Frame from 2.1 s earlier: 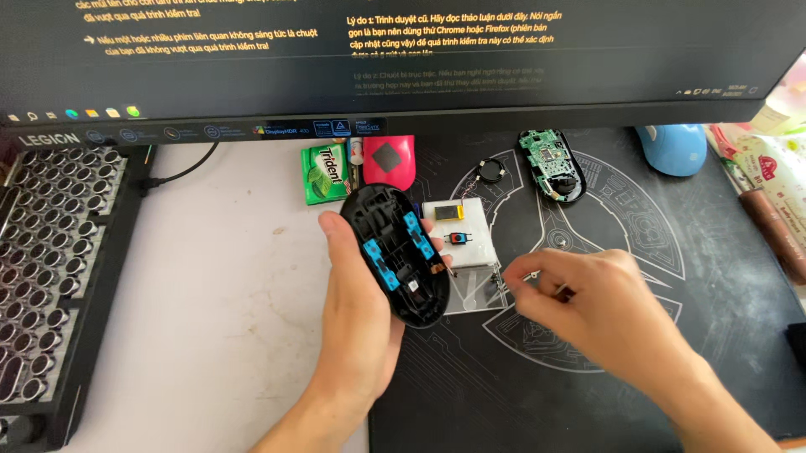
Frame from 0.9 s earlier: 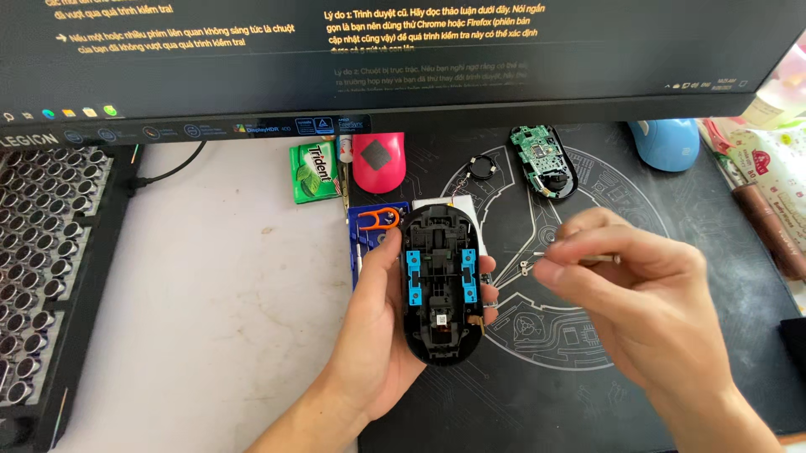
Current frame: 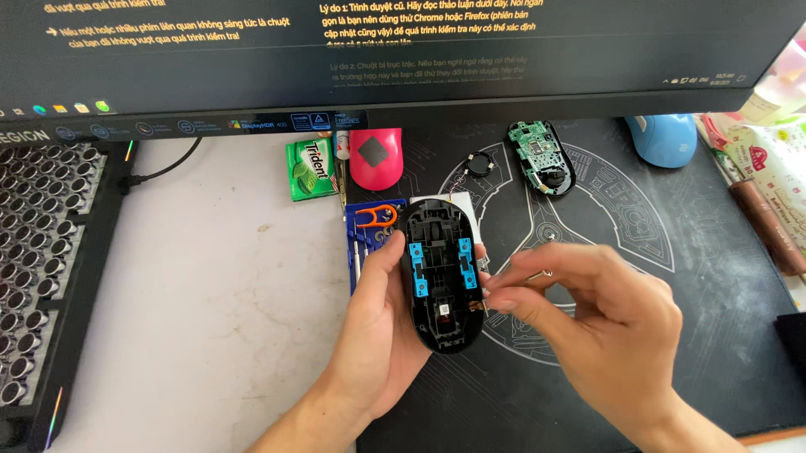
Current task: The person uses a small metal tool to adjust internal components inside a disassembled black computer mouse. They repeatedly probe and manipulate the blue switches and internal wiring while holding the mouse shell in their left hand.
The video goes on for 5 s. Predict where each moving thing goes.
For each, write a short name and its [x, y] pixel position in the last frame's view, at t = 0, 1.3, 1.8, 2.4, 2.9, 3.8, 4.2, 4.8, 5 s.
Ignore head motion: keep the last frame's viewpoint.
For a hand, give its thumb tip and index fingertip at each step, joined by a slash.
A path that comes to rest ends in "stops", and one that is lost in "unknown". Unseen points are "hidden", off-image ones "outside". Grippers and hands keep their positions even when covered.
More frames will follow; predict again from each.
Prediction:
small metal precision screwdriver: [519, 281] [501, 293] [500, 293] [490, 292] [484, 298] [487, 290] [485, 292] [487, 287] [490, 282]
right hand: [494, 293]/[520, 269] [478, 296]/[497, 282] [477, 296]/[496, 286] [471, 298]/[486, 289] [480, 300]/[468, 284] [486, 288]/[487, 280] [473, 300]/[474, 280] [472, 297]/[478, 264] [480, 291]/[480, 262]

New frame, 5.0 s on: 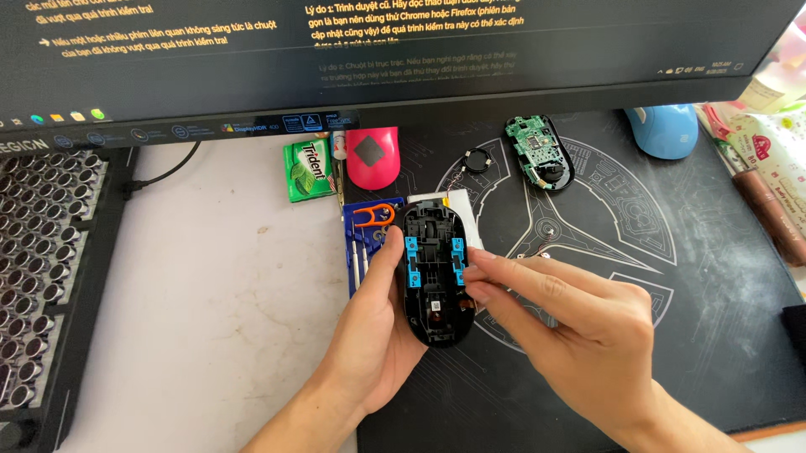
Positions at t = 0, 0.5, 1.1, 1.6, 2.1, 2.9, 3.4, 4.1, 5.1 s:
black mouse shell with blue switches: [437, 273] [435, 271] [438, 274] [436, 271] [388, 252] [368, 248] stops
small metal precision screwdriver: [485, 281] [486, 281] [487, 279] [494, 272] [512, 243] [498, 249] [496, 251] [498, 252] [491, 255]
left hand: [395, 230]/[460, 230] [393, 225]/[461, 229] [398, 232]/[464, 232] [397, 226]/[467, 235] [341, 217]/[417, 215] [319, 216]/[389, 202] stops
right hand: [476, 290]/[475, 260] [480, 289]/[482, 261] [480, 286]/[478, 255] [490, 282]/[493, 247] [516, 238]/[513, 209] [495, 251]/[496, 225] [493, 252]/[496, 226] [500, 251]/[500, 226] [489, 260]/[489, 237]

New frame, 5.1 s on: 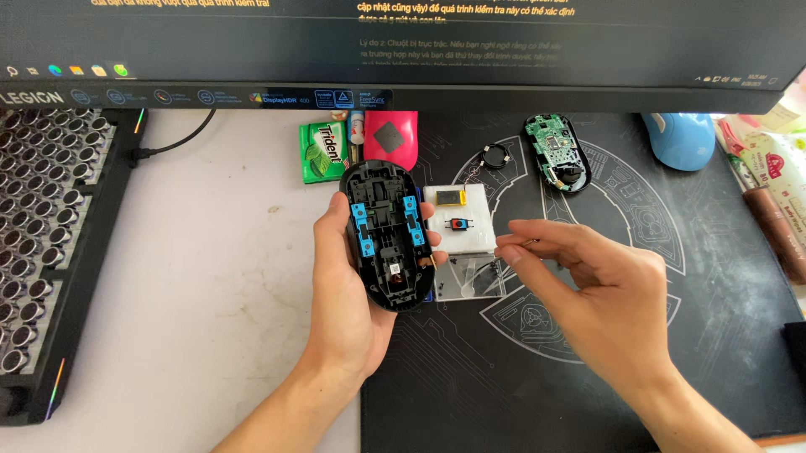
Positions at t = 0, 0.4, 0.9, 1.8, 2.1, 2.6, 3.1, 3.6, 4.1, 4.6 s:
right hand: [509, 254]/[512, 232] [508, 252]/[505, 239] [507, 253]/[506, 242] [505, 255]/[504, 243] stops

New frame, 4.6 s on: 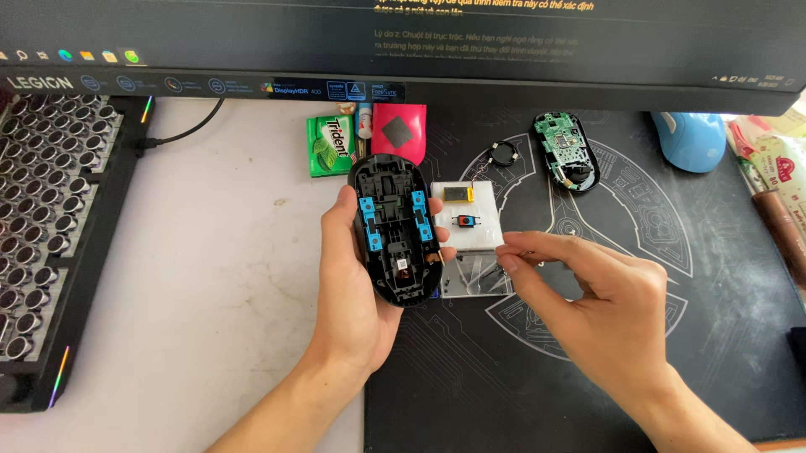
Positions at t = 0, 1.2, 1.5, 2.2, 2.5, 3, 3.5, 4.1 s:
black mouse shell with blue switches: [397, 230] [395, 228] [396, 229] [397, 229] [431, 246] [475, 283] [481, 288] [483, 286]
small metal precision screwdriver: [506, 255] [504, 256] [494, 269] [507, 263] [530, 302] [517, 299] [510, 294] [504, 296]
left hand: [348, 190]/[425, 187] [347, 189]/[424, 185] [347, 190]/[423, 185] [349, 189]/[426, 186] [388, 199]/[468, 205] [443, 229]/[515, 242] [451, 230]/[514, 248] [454, 230]/[516, 242]
right hand: [510, 255]/[509, 246] [507, 256]/[507, 246] [497, 266]/[500, 255] [513, 262]/[530, 256] [532, 309]/[570, 311] [507, 304]/[540, 309] [506, 290]/[528, 298] [499, 301]/[507, 296]

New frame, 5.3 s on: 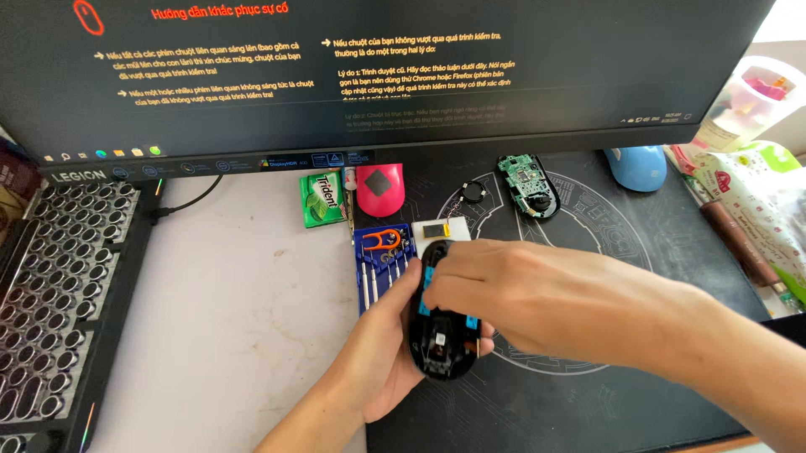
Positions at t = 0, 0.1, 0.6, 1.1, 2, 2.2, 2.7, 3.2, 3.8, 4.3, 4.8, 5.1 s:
black mouse shell with blue switches: [446, 310] [443, 302] [432, 296] [431, 293] [431, 296] [430, 293] [427, 291] [428, 290] [439, 303] [440, 306] [446, 309] [447, 310]
small metal precision screwdriver: hidden hidden hidden hidden hidden hidden hidden [505, 249] [480, 282] [459, 289] [457, 294] [452, 295]
left hand: [417, 260]/[482, 286] [411, 255]/[458, 252] [423, 255]/[451, 259] [404, 247]/[461, 261] [415, 246]/[453, 255] [402, 244]/[449, 247] [400, 240]/[454, 256] [398, 244]/[459, 250] [414, 255]/[469, 274] [418, 257]/[469, 274] [424, 258]/[470, 267] [424, 259]/[475, 271]
right hand: [510, 302]/[461, 316] [428, 318]/[455, 311] [476, 309]/[410, 284] [446, 279]/[431, 278] [440, 286]/[412, 277] [437, 279]/[412, 273] [449, 280]/[427, 273] [505, 252]/[506, 248] [475, 284]/[483, 279] [453, 289]/[454, 296] [446, 303]/[454, 298] [448, 300]/[442, 294]

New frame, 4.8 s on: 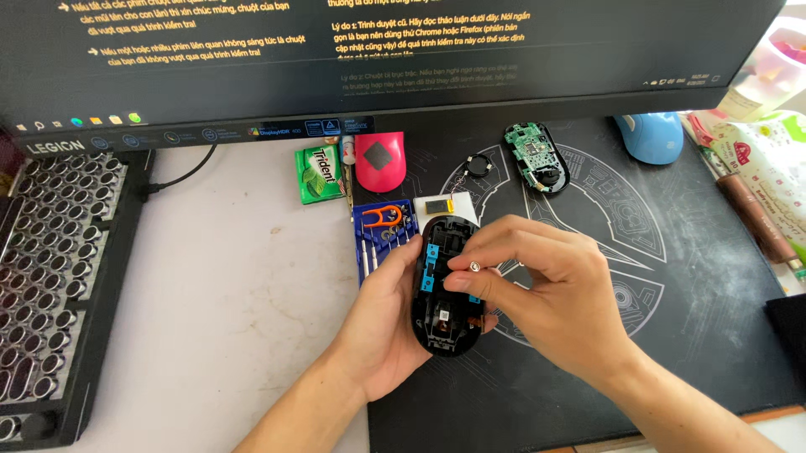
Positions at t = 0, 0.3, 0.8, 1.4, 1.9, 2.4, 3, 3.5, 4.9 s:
black mouse shell with blue switches: [448, 286] [449, 287] [448, 286] [375, 236] [385, 245] [397, 249] [394, 250] [397, 251] [415, 267]
small metal precision screwdriver: [461, 269] [456, 271] [459, 265] [489, 240] [457, 257] [462, 254] [457, 259] [474, 252] [477, 281]
left hand: [425, 234]/[474, 242] [425, 234]/[479, 247] [423, 234]/[476, 251] [334, 195]/[402, 192] [349, 200]/[416, 213] [363, 206]/[430, 217] [361, 205]/[423, 218] [363, 206]/[429, 223] [386, 220]/[458, 237]
right hand: [449, 279]/[458, 274] [451, 276]/[445, 269] [462, 266]/[451, 243] [501, 235]/[504, 206] [458, 265]/[469, 258] [462, 260]/[471, 249] [459, 264]/[465, 255] [477, 254]/[490, 243] [472, 286]/[497, 276]

